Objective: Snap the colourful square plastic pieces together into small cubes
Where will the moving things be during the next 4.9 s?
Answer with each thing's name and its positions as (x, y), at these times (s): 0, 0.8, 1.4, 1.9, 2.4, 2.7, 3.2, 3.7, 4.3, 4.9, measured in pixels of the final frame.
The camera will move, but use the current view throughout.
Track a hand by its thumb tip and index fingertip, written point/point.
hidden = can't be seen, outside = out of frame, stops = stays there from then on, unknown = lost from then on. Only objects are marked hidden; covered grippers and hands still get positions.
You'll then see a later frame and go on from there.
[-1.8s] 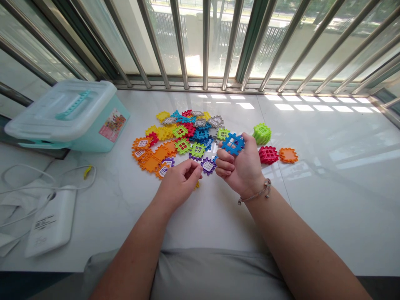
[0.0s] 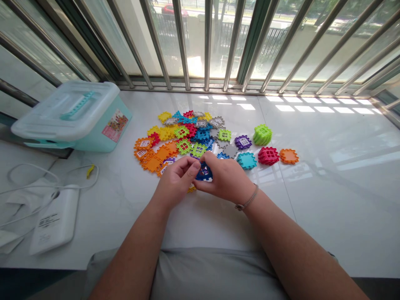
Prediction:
blue window-pattern square piece: (203, 171) (193, 159) (207, 151) (198, 203) stops
yellow square frame piece: (192, 187) (192, 187) (192, 187) (192, 187) (200, 180) (200, 179) (195, 167) (197, 162) (199, 171) (278, 150)
left hand: (200, 164)/(200, 169) (194, 156)/(190, 165) (184, 153)/(184, 157) (203, 176)/(198, 174) (201, 175)/(199, 175) (203, 175)/(199, 170) (192, 159)/(191, 158) (192, 157)/(189, 158) (201, 167)/(197, 160) (201, 162)/(197, 161)
right hand: (194, 179)/(201, 166) (192, 172)/(201, 151) (205, 162)/(216, 146) (201, 211)/(202, 187) (204, 187)/(209, 185) (203, 185)/(209, 181) (197, 168)/(207, 177) (197, 168)/(204, 149) (192, 180)/(196, 157) (262, 155)/(276, 143)

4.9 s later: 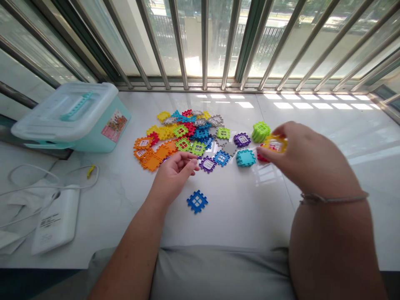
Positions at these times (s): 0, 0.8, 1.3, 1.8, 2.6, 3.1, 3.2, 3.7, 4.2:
yellow square frame piece: (275, 145) (299, 130) (284, 140) stops
left hand: (199, 159)/(196, 159) (190, 155)/(187, 159) (190, 155)/(188, 160) (189, 155)/(187, 160) (189, 156)/(188, 159) (186, 157)/(183, 156) (186, 159)/(180, 152) (188, 163)/(172, 147) (178, 158)/(177, 156)
right hand: (260, 151)/(274, 139) (290, 136)/(298, 129) (280, 140)/(278, 138) (287, 136)/(289, 136) (281, 157)/(285, 154) (283, 147)/(295, 146) (291, 136)/(301, 139) (213, 163)/(220, 169) (190, 192)/(195, 189)

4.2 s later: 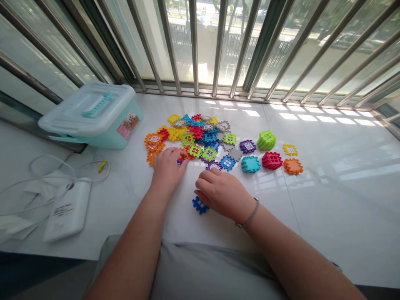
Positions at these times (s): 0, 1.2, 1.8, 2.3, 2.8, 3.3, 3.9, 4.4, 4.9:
solid orange square piece: hidden (188, 160) (191, 164) (192, 164) (193, 153) (194, 157) (203, 164) stops
left hand: (186, 160)/(185, 157) (193, 164)/(184, 155) (195, 165)/(193, 160) (196, 165)/(194, 162) (191, 155)/(189, 155) (193, 148)/(188, 150) (202, 156)/(196, 158) (193, 147)/(192, 154) (197, 152)/(198, 156)
right hand: (197, 192)/(201, 191) (195, 199)/(199, 199) (195, 199)/(199, 199) (194, 199)/(200, 199) (194, 199)/(199, 199) (200, 183)/(200, 177) (203, 174)/(209, 171) (207, 171)/(210, 172) (210, 173)/(208, 173)

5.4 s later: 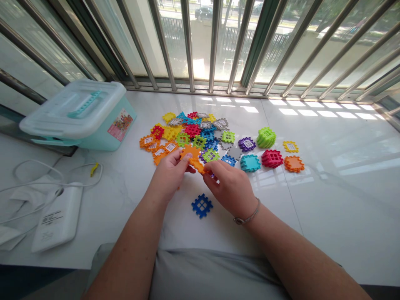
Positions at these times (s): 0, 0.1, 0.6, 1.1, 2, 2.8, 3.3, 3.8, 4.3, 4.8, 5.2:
right hand: (207, 173)/(206, 174) (208, 173)/(206, 174) (205, 174)/(205, 174) (206, 175)/(205, 174) (209, 171)/(207, 173) (212, 169)/(211, 174) (212, 168)/(211, 174) (214, 168)/(212, 174) (213, 169)/(211, 173) (212, 169)/(213, 174) (199, 179)/(205, 168)

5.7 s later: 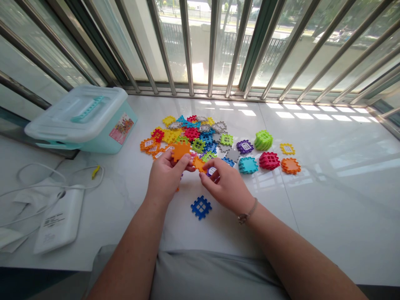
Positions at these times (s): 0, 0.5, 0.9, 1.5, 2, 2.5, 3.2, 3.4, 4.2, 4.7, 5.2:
solid orange square piece: (200, 165) (211, 153) (201, 162) (198, 165) (204, 166) (225, 159) (296, 163) (293, 162) (290, 163) (299, 166) (299, 166)
solid orange square piece: (181, 152) (178, 151) (187, 157) (191, 160) (194, 163) (204, 170) (251, 220) (251, 218) (252, 217) (251, 209) (245, 200)
left hand: (192, 155)/(187, 157) (187, 152)/(184, 156) (194, 156)/(193, 156) (193, 153)/(195, 159) (202, 162)/(196, 162) (209, 168)/(202, 165) (260, 222)/(250, 225) (260, 222)/(249, 225) (260, 221)/(250, 224) (256, 212)/(249, 209) (252, 207)/(243, 195)
right hand: (201, 175)/(204, 171) (217, 156)/(211, 160) (206, 173)/(209, 166) (202, 177)/(201, 169) (199, 178)/(205, 166) (227, 167)/(231, 165) (294, 164)/(298, 160) (291, 164)/(295, 160) (289, 165)/(293, 161) (266, 179)/(264, 181) (244, 192)/(248, 194)

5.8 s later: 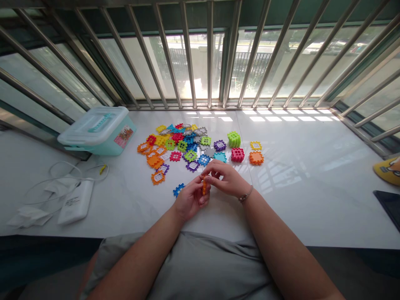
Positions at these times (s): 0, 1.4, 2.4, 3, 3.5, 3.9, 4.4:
solid orange square piece: (204, 187) (201, 183) (200, 183) (199, 183) (198, 181) (201, 181) (203, 179)
left hand: (205, 184)/(208, 180) (194, 171)/(209, 184) (190, 170)/(209, 182) (189, 171)/(208, 183) (190, 170)/(210, 177) (192, 169)/(209, 175) (197, 174)/(211, 175)
right hand: (205, 178)/(203, 177) (204, 178)/(206, 176) (209, 177)/(203, 174) (208, 179)/(206, 177) (202, 184)/(201, 174) (200, 191)/(198, 176) (201, 188)/(200, 175)

